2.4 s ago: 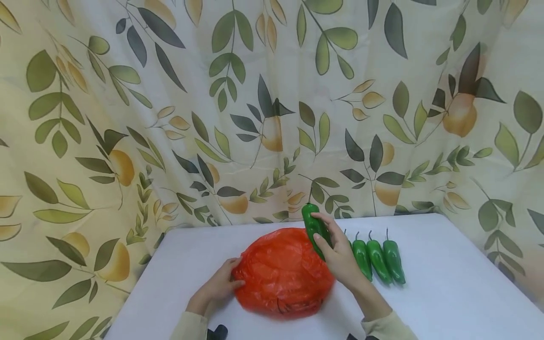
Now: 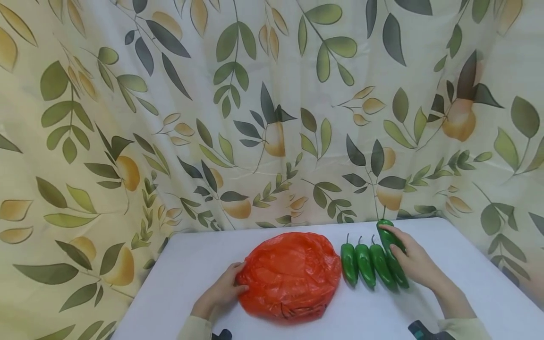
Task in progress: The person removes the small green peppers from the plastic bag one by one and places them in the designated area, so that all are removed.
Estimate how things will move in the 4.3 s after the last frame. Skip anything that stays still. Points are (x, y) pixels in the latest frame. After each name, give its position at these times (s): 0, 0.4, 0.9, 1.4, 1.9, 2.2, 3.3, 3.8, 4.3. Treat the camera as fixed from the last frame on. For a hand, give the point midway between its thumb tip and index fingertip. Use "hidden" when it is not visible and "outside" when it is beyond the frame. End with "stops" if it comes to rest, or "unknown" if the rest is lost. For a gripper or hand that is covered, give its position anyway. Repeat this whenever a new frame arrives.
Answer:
small green pepper: (390, 243) (405, 242) (411, 252) (414, 257) stops
right hand: (394, 234) (409, 236) (416, 243) (420, 248) (422, 250) (422, 250) (416, 248) (418, 243) (411, 233)

